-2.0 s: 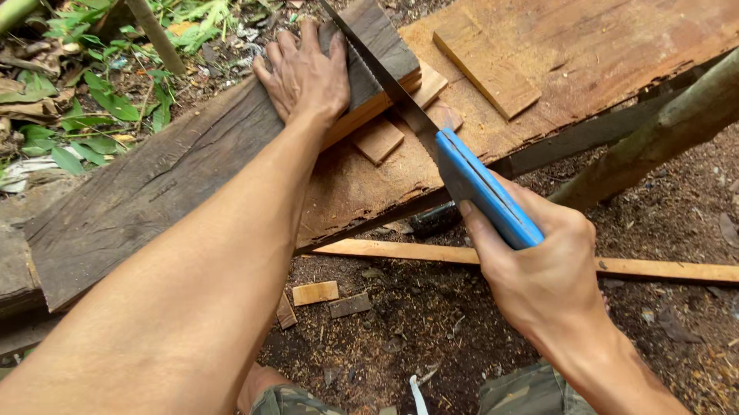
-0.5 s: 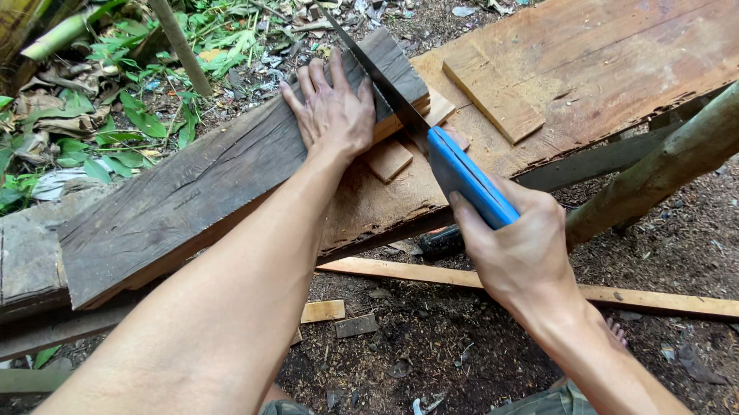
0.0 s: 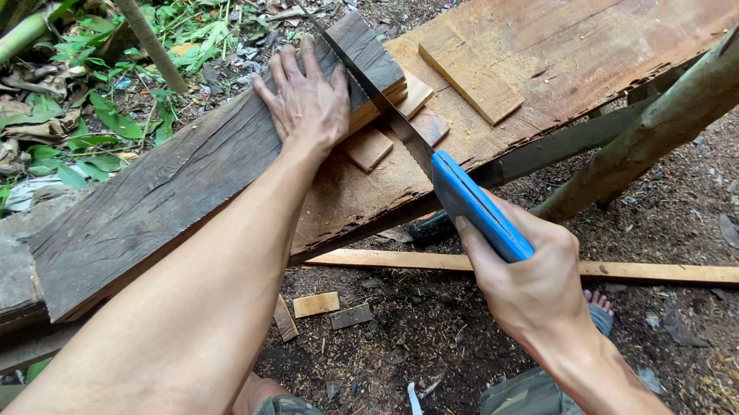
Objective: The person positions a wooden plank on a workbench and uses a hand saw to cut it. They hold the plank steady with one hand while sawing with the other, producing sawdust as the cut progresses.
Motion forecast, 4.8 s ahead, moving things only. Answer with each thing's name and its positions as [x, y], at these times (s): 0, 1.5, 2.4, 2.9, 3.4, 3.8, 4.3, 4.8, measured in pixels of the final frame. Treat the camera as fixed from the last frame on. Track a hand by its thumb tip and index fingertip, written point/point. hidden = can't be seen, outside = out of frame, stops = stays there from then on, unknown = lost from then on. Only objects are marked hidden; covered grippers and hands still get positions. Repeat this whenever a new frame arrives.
hand saw with blue handle: [439, 164] [448, 180] [432, 154] [452, 177] [453, 185] [457, 189] stops
left hand: [340, 65]/[302, 36] [338, 68]/[299, 37] [343, 69]/[302, 37] [346, 76]/[303, 38] [363, 100]/[310, 44] [362, 95]/[306, 44] [366, 102]/[308, 47] [359, 98]/[311, 46]
right hand: [465, 226]/[469, 191] [474, 244]/[479, 201] [455, 211]/[456, 179] [473, 237]/[479, 199] [478, 250]/[484, 211] [480, 250]/[486, 209] [485, 244]/[488, 211] [483, 251]/[488, 207]

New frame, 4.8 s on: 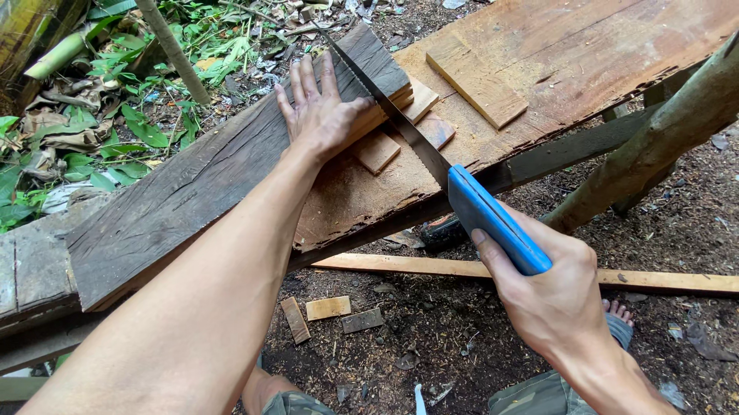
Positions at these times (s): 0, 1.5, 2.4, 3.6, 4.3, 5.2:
hand saw with blue handle: [455, 179] [424, 141] [439, 166] [430, 158] [425, 157] [402, 113]
right hand: [478, 237]/[485, 196] [450, 196]/[445, 178] [459, 214]/[458, 180] [451, 204]/[450, 169] [445, 206]/[449, 170] [429, 171]/[427, 164]

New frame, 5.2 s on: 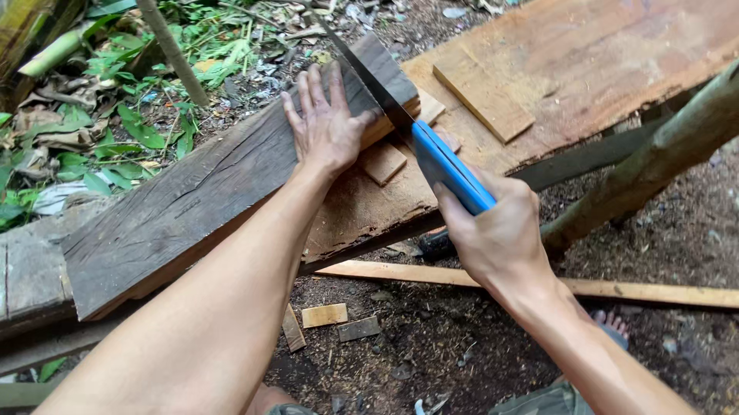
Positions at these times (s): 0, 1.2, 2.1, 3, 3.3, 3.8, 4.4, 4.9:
hand saw with blue handle: [419, 134] [416, 125] [448, 172] [412, 117] [435, 156] [444, 170] [456, 180] [429, 146]
right hand: [446, 191]/[442, 184] [446, 182]/[441, 189] [466, 219]/[469, 187] [434, 173]/[431, 173] [454, 204]/[449, 193] [463, 217]/[459, 185] [479, 236]/[479, 196] [452, 200]/[450, 204]

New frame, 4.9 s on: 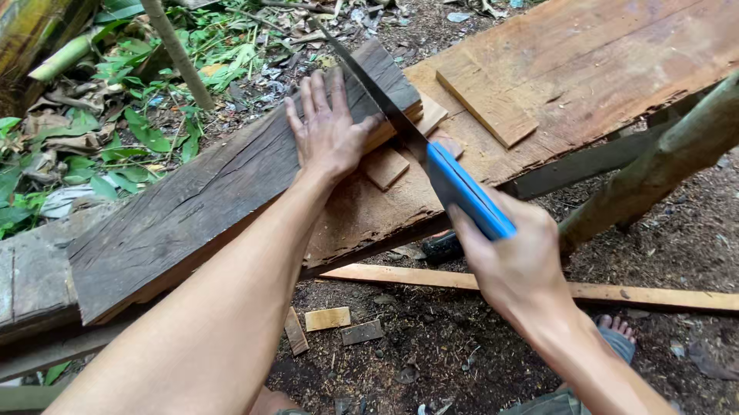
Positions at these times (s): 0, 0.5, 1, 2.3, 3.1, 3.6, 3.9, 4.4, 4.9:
hand saw with blue handle: [433, 156] [420, 136] [418, 131] [432, 161] [453, 178] [453, 188] [414, 122] [432, 142] [452, 182]
right hand: [456, 211]/[453, 214] [445, 196]/[451, 202] [441, 188]/[435, 179] [457, 215]/[452, 199] [466, 221]/[466, 189] [473, 238]/[473, 206] [435, 178]/[436, 191] [448, 200]/[449, 209] [469, 223]/[470, 188]

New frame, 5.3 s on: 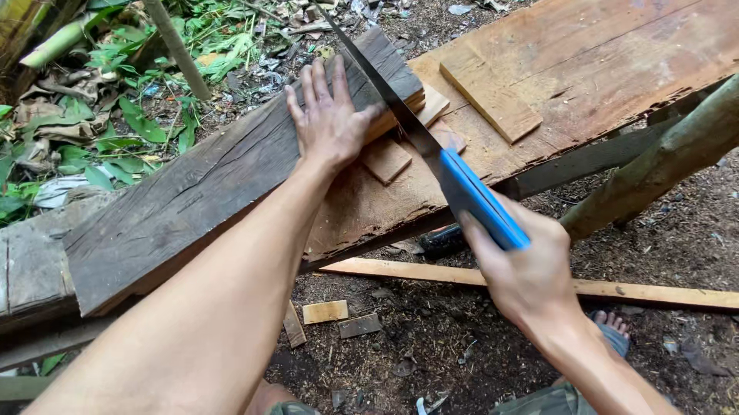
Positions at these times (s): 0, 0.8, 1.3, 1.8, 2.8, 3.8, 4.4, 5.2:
hand saw with blue handle: [447, 163] [452, 168] [460, 186] [462, 190] [528, 122] [446, 164] [449, 166] [470, 197]
dark weathered wooden plank: [237, 175] [240, 178] [240, 184] [239, 182] [238, 197] [249, 192] stops
left hand: [377, 109]/[329, 58] [378, 109]/[329, 56] [378, 108]/[327, 58] [373, 111]/[325, 64] [418, 196]/[435, 176] [370, 170]/[338, 72] [375, 155]/[346, 68] [377, 166]/[345, 73]
right hand: [466, 221]/[465, 197] [464, 212]/[463, 181] [477, 230]/[478, 197] [472, 227]/[473, 194] [542, 191]/[541, 196] [471, 224]/[475, 179] [471, 223]/[472, 162] [489, 256]/[495, 194]

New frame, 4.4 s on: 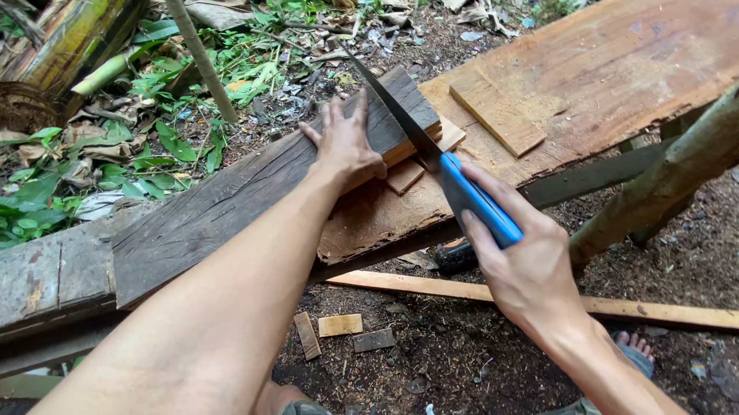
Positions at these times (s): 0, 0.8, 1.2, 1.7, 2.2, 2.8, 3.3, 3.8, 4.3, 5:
hand saw with blue handle: [446, 165] [465, 194] [427, 129] [430, 138] [462, 182] [460, 181] [455, 181] [447, 166] [425, 130] [446, 158]
right hand: [466, 217]/[467, 162] [482, 247]/[488, 191] [442, 179]/[446, 124] [448, 191]/[451, 137] [483, 241]/[491, 183] [477, 233]/[484, 177] [470, 232]/[476, 173] [465, 222]/[472, 168] [442, 179]/[446, 123] [465, 213]/[472, 158]

